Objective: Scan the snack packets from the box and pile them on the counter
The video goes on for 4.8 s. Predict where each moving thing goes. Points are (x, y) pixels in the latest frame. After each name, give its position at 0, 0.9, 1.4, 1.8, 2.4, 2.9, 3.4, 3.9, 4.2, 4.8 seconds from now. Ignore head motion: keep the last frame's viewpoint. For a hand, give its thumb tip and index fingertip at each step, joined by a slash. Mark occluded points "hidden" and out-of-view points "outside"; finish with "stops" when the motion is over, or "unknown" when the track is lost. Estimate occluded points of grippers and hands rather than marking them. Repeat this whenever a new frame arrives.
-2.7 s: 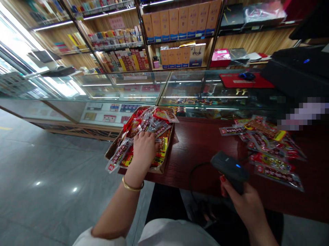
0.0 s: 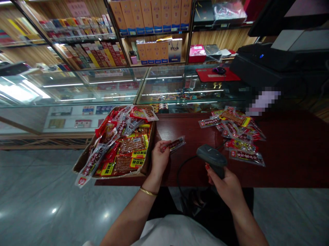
gray barcode scanner: (212, 158) (246, 167) (218, 158) (221, 160) (221, 163) (217, 162) (217, 162) (248, 169) (251, 171) (211, 160)
long clear snack packet: (174, 145) (224, 116) (221, 129) stops
long clear snack packet: (90, 165) (90, 165) (91, 155) (92, 153) (184, 146) (183, 148) (184, 147) (231, 142) (243, 134) (238, 135)
left hand: (170, 147)/(168, 143) (230, 119)/(226, 113) (101, 152)/(93, 144) (102, 157)/(97, 153) (185, 149)/(186, 142) (185, 150)/(188, 144) (184, 150)/(187, 143) (230, 148)/(233, 141) (236, 136)/(242, 130) (102, 149)/(99, 140)
right hand: (207, 167)/(207, 170) (236, 175)/(236, 183) (209, 169)/(211, 174) (211, 171)/(214, 176) (215, 173)/(219, 179) (214, 172)/(215, 176) (214, 172)/(215, 175) (238, 176)/(237, 183) (241, 178)/(241, 188) (204, 173)/(207, 177)

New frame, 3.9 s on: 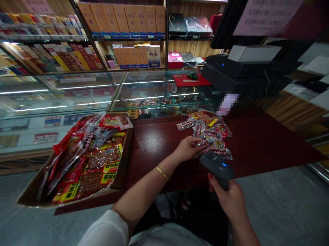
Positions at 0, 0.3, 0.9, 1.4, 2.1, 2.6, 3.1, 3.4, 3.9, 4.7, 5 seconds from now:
gray barcode scanner: (217, 167) (220, 168) (187, 163) (190, 165) (197, 162) (189, 162) (186, 163) (186, 164) (187, 165) (205, 166) (196, 165)
long clear snack packet: (204, 143) (212, 134) (209, 136) (209, 136) (209, 136) (209, 136) (209, 136) (209, 136) (209, 136) hidden hidden
long clear snack packet: hidden hidden (58, 165) (76, 171) (160, 145) (162, 146) (161, 145) (161, 146) (161, 145) (206, 137) (206, 137)
long clear snack packet: hidden hidden hidden hidden (64, 179) (64, 179) (64, 179) (64, 179) (64, 179) (64, 179) (88, 172)
left hand: (204, 149)/(206, 142) (208, 137)/(212, 131) (61, 170)/(58, 160) (85, 168)/(80, 168) (153, 145)/(153, 141) (147, 144)/(154, 140) (152, 147)/(152, 144) (152, 146)/(154, 142) (153, 147)/(154, 142) (184, 141)/(183, 133) (95, 168)/(93, 155)
right hand: (209, 175)/(211, 182) (212, 176)/(214, 186) (181, 178)/(185, 181) (183, 178)/(188, 182) (189, 174)/(192, 172) (183, 174)/(185, 174) (181, 174)/(182, 172) (182, 175)/(182, 173) (183, 176)/(183, 174) (198, 176)/(200, 179) (189, 177)/(192, 176)

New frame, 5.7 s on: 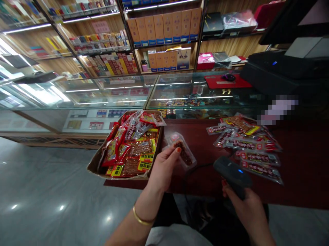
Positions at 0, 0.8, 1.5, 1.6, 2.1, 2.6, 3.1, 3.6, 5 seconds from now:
gray barcode scanner: (233, 174) (222, 174) (219, 182) (219, 182) (220, 182) (244, 179) (245, 181) (225, 172) (233, 177)
long clear snack packet: (181, 150) (185, 151) (187, 154) (187, 154) (187, 152) (212, 138) hidden hidden hidden
red snack packet: hidden (112, 152) (112, 152) (112, 152) (112, 152) (112, 152) (112, 152) (111, 149) (182, 151)
left hand: (179, 148)/(181, 144) (182, 140)/(186, 142) (187, 143)/(193, 145) (188, 142)/(194, 146) (186, 144)/(191, 143) (210, 135)/(206, 135) (206, 145)/(204, 137) (119, 153)/(113, 144) (182, 141)/(187, 145)
right hand: (222, 183)/(224, 187) (217, 184)/(216, 183) (224, 193)/(218, 184) (224, 193)/(218, 184) (224, 193)/(218, 184) (240, 189)/(238, 186) (235, 189)/(236, 188) (221, 186)/(221, 184) (225, 186)/(224, 182)

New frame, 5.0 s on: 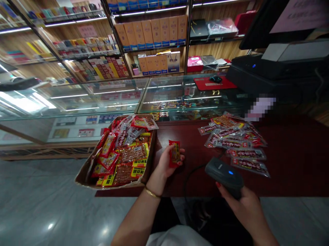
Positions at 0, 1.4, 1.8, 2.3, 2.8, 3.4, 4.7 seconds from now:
gray barcode scanner: (225, 175) (217, 173) (226, 173) (236, 177) (217, 171) (230, 174) (215, 173)
red snack packet: (175, 154) (176, 148) (182, 146) (228, 131) stops
red snack packet: (108, 161) (108, 161) (108, 161) (108, 161) (111, 162) (182, 158) (167, 144)
left hand: (174, 143)/(180, 147) (169, 140)/(176, 138) (183, 142)/(183, 141) (213, 139)/(211, 131) (117, 162)/(107, 154) (178, 163)/(182, 156) (170, 150)/(167, 144)
right hand: (218, 185)/(217, 181) (215, 183)/(213, 181) (222, 182)/(220, 181) (231, 187)/(232, 190) (211, 183)/(211, 182) (221, 184)/(223, 184) (210, 182)/(210, 182)

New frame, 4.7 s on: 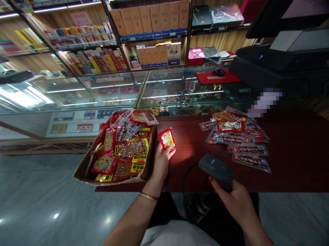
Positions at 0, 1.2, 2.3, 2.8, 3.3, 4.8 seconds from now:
gray barcode scanner: (216, 169) (240, 171) (221, 169) (226, 169) (221, 169) (221, 168)
red snack packet: (167, 139) (235, 121) (268, 131) stops
yellow snack packet: (132, 149) (132, 149) (135, 146) (173, 145) (180, 147) (181, 143)
left hand: (170, 146)/(168, 140) (235, 121)/(233, 118) (134, 154)/(135, 143) (170, 145)/(169, 136) (178, 142)/(180, 138) (183, 147)/(177, 134)
right hand: (211, 178)/(211, 178) (234, 181)/(234, 185) (213, 180)/(214, 179) (218, 179)/(220, 180) (215, 179)/(215, 178) (216, 178)/(215, 175)

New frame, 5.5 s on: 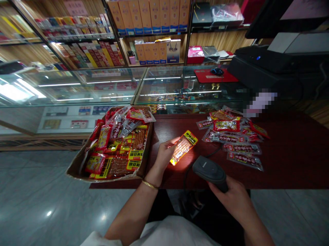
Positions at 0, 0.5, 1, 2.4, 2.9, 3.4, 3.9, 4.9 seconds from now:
gray barcode scanner: (210, 172) (211, 169) (237, 171) (225, 166) (217, 166) (211, 165) (210, 166) (234, 171)
yellow snack packet: (183, 148) (180, 143) (224, 119) (250, 126) stops
red snack packet: (95, 163) (95, 163) (95, 163) (181, 144) (185, 146) (171, 141) (171, 140) (215, 136)
left hand: (180, 147)/(182, 139) (180, 145)/(178, 134) (228, 120)/(223, 113) (178, 147)/(177, 143) (179, 150)/(183, 147) (176, 146)/(173, 141) (171, 142)/(172, 138) (218, 138)/(215, 132)
right hand: (210, 181)/(207, 177) (212, 180)/(209, 175) (232, 181)/(230, 178) (217, 176)/(217, 174) (211, 174)/(211, 173) (206, 174)/(205, 173) (206, 175)/(204, 173) (225, 178)/(223, 178)

